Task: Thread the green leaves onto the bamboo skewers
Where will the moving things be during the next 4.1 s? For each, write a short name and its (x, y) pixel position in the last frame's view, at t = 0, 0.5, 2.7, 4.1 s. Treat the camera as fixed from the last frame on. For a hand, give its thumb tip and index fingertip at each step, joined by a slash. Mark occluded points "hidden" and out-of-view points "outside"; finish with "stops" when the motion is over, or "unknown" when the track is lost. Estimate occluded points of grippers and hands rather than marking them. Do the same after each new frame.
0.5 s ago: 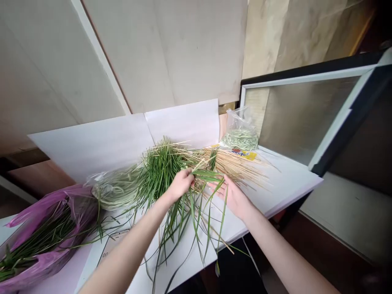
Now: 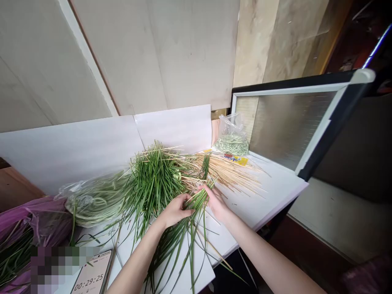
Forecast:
bunch of green chive leaves: (187, 216) (188, 225) stops
bamboo skewer: hidden hidden (214, 215) (206, 214)
left hand: (194, 211)/(193, 205) (187, 198)/(187, 204) (176, 194)/(177, 202) (178, 195)/(179, 196)
right hand: (204, 184)/(199, 189) (226, 184)/(228, 185) (224, 230)/(227, 234) (221, 216)/(221, 226)

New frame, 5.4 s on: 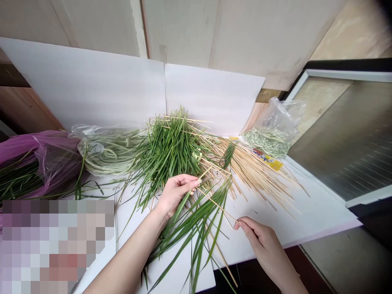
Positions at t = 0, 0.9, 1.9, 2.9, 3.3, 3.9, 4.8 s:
bamboo skewer: (220, 208) (219, 210) (223, 201) (222, 210) (222, 213) (252, 203) (221, 213)
green chive stalk: (176, 213) (175, 214) (171, 213) (182, 219) (187, 242) (225, 237) (213, 253)
left hand: (201, 183)/(199, 180) (201, 183)/(198, 181) (200, 181)/(199, 181) (216, 200)/(211, 202) (233, 220)/(228, 222) (214, 191)/(211, 188) (195, 192)/(194, 197)
right hand: (242, 222)/(237, 233) (239, 222)/(236, 235) (242, 219)/(236, 229) (237, 222)/(230, 229) (231, 220)/(227, 231) (279, 226)/(266, 230) (244, 229)/(243, 241)

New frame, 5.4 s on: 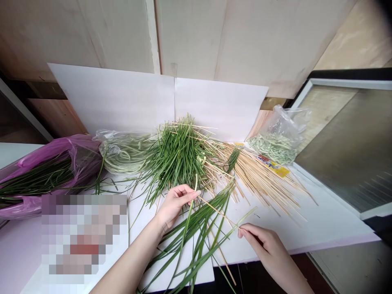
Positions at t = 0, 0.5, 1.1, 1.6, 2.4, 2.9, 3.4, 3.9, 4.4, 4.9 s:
bamboo skewer: (223, 216) (223, 216) (214, 221) (245, 206) (249, 207) (230, 208) stops
green chive stalk: (209, 252) (208, 255) (204, 257) (219, 246) (229, 245) (223, 248) (221, 250) (221, 252) stops
green chive stalk: (186, 232) (185, 235) (196, 249) (213, 241) (223, 239) (217, 240) (218, 242) stops
green chive stalk: hidden hidden hidden hidden (205, 201) (198, 202) (197, 207) (198, 211) (196, 214) (196, 215)
left hand: (199, 194)/(195, 198) (203, 199)/(197, 203) (219, 224)/(214, 225) (218, 194)/(217, 195) (213, 182)/(212, 180) (202, 178)/(199, 168) (201, 176)/(201, 174) (208, 187)/(203, 187) (208, 186)/(206, 187) (209, 187)/(207, 188)
right hand: (243, 230)/(245, 243) (242, 230)/(241, 242) (225, 229)/(224, 243) (262, 221)/(256, 231) (266, 219)/(258, 229) (248, 223)/(251, 237) (245, 223)/(245, 235) stops

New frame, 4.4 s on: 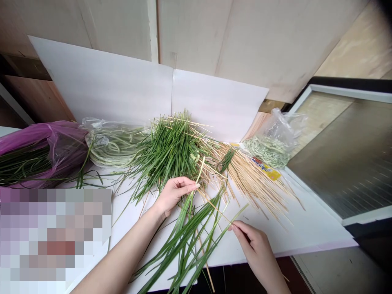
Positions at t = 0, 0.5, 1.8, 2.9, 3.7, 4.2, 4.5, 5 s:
bamboo skewer: (218, 211) (219, 211) (217, 209) (228, 203) (229, 204) (219, 208) stops
green chive stalk: (205, 256) (205, 256) (206, 255) (222, 245) (222, 246) (222, 249) stops
green chive stalk: (205, 244) (206, 244) (199, 250) hidden hidden hidden hidden hidden
green chive stalk: (183, 214) (184, 215) (194, 229) (206, 218) (207, 219) hidden hidden hidden
green chive stalk: hidden hidden hidden (186, 198) (181, 213) (184, 212) (182, 214) (180, 216)
left hand: (198, 185)/(196, 186) (200, 187)/(198, 188) (219, 210)/(215, 207) (206, 177)/(206, 176) (207, 200)/(203, 197) (203, 184)/(199, 189) (201, 186)/(204, 188) (201, 187)/(203, 188)
right hand: (233, 225)/(233, 238) (233, 225)/(233, 238) (227, 220)/(221, 228) (241, 217)/(234, 223) (240, 217)/(235, 224) (233, 223)/(235, 236) stops

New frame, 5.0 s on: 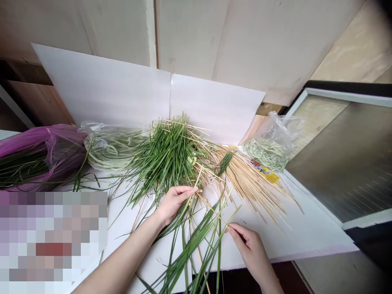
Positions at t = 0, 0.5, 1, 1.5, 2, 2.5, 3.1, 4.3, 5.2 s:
bamboo skewer: (216, 213) (215, 214) (215, 214) (211, 214) (230, 203) (236, 205) (224, 210) (223, 211) (220, 213)
green chive stalk: (176, 220) (176, 221) (176, 221) (186, 236) (198, 222) (205, 220) hidden hidden hidden
green chive stalk: hidden hidden hidden hidden hidden (191, 218) (188, 221) (186, 224) (191, 237)
left hand: (197, 190)/(200, 191) (198, 191)/(195, 194) (199, 194)/(194, 194) (210, 212)/(203, 211) (207, 200)/(213, 199) (215, 202)/(214, 198) (206, 187)/(205, 186) (206, 190)/(205, 190) (220, 209)/(214, 209)
right hand: (229, 227)/(229, 240) (228, 226)/(229, 239) (227, 226)/(229, 241) (221, 227)/(222, 241) (242, 224)/(239, 233) (248, 222)/(241, 229) (238, 225)/(240, 239) (236, 226)/(240, 241) (230, 224)/(230, 237)

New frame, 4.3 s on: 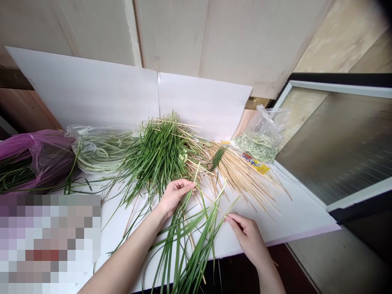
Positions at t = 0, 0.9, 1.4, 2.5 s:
bamboo skewer: (214, 204) (211, 206) (227, 202) (217, 205)
green chive stalk: (213, 247) (213, 246) (221, 247) (220, 248)
green chive stalk: (178, 219) (183, 231) (195, 222) (191, 230)
left hand: (196, 185)/(196, 186) (209, 203)/(205, 203) (193, 182)/(191, 183) (198, 191)/(196, 190)
right hand: (227, 217)/(231, 230) (220, 216)/(221, 228) (239, 215)/(237, 224) (229, 218)/(229, 228)

